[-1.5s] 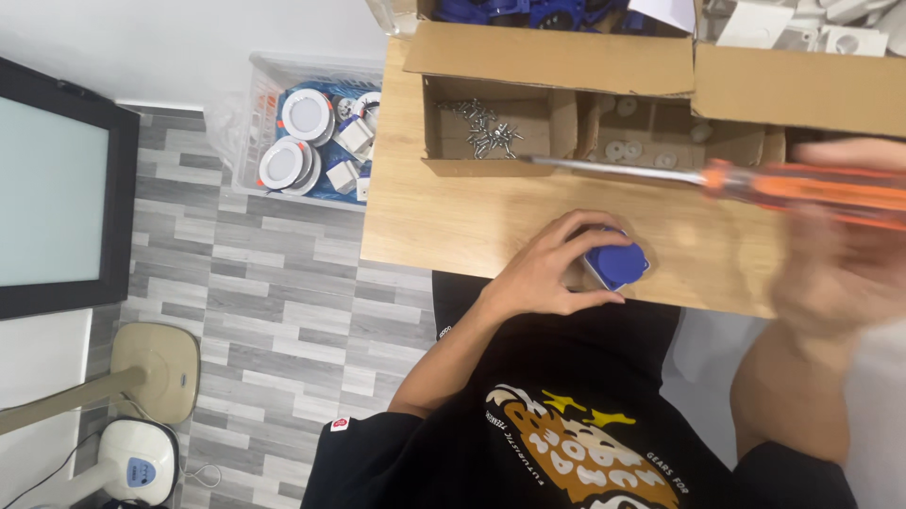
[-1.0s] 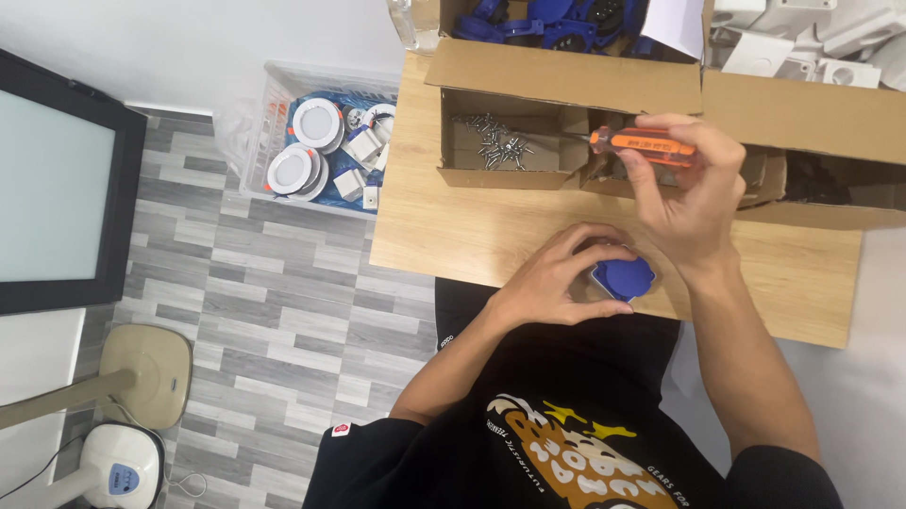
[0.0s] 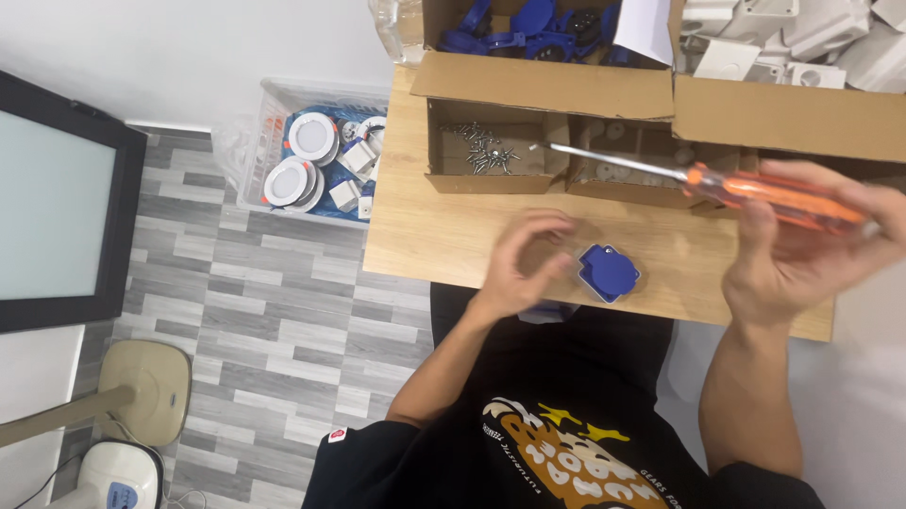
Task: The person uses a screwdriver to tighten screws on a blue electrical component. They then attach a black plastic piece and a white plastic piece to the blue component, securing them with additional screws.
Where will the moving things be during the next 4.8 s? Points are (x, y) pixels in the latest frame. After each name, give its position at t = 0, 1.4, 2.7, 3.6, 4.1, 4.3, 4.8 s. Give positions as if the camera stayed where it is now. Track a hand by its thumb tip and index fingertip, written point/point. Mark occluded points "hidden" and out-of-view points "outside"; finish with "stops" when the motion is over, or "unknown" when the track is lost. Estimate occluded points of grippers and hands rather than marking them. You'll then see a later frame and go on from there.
orange-handled screwdriver: (705, 181) (721, 267) (734, 272) (779, 297) (819, 326) (808, 309) (783, 277)
small silver screw: (535, 146) (537, 237) (548, 245) (581, 273) (647, 308) (657, 294) (656, 273)
left hand: (571, 256)/(571, 228) (537, 248)/(530, 239) (547, 257)/(540, 248) (576, 286)/(573, 272) (611, 307)/(639, 264) (608, 298)/(634, 252) (623, 307)/(625, 243)
right hand: (764, 194)/(844, 193) (800, 284)/(868, 269) (813, 292)/(892, 275) (880, 315)/(872, 280) outside (892, 325)/(893, 275) (840, 297)/outside

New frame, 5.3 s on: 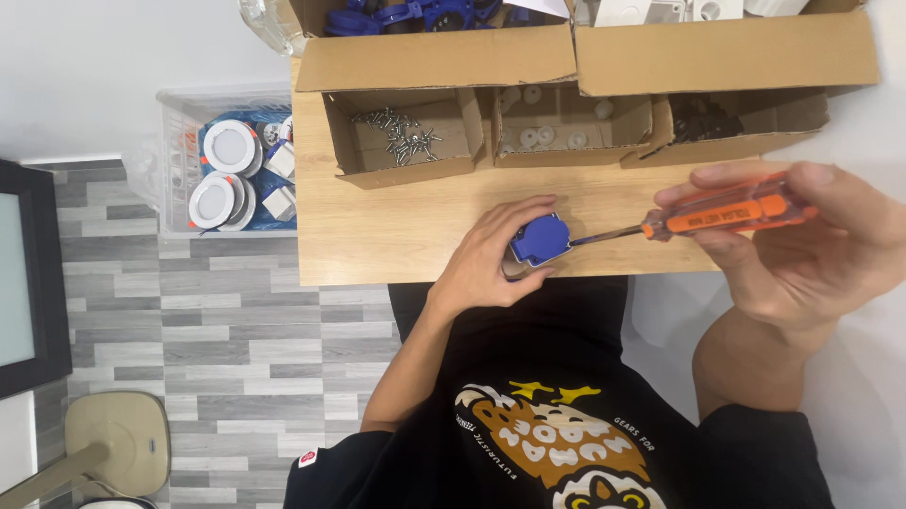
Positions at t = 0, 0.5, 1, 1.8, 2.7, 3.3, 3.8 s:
orange-handled screwdriver: (668, 223) (660, 223) (658, 240) (658, 239) (645, 242) (645, 236) (649, 246)
right hand: (708, 228)/(806, 177) (657, 223)/(772, 164) (685, 256)/(742, 207) (665, 279)/(730, 214) (656, 278)/(701, 211) (616, 247)/(712, 185) (673, 264)/(658, 228)

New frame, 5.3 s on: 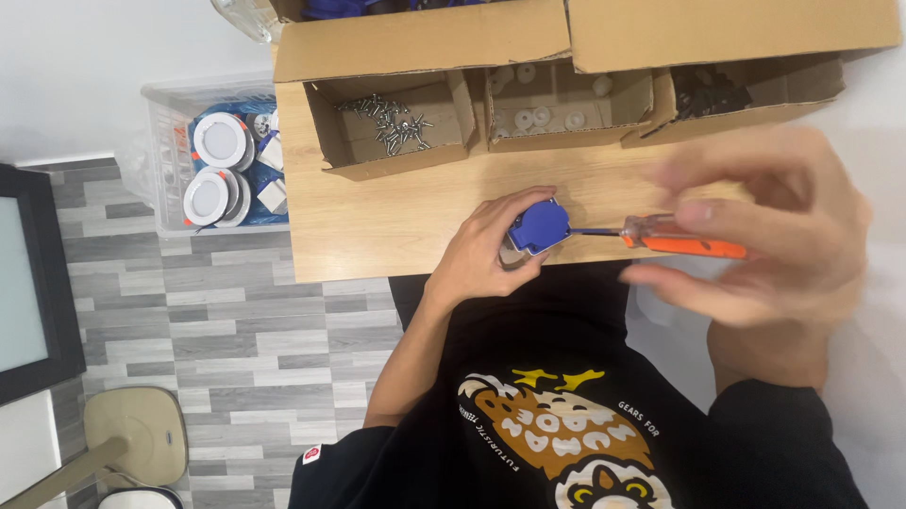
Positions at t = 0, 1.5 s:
orange-handled screwdriver: (644, 233) (651, 213)
right hand: (632, 256)/(688, 207) (599, 236)/(664, 181)

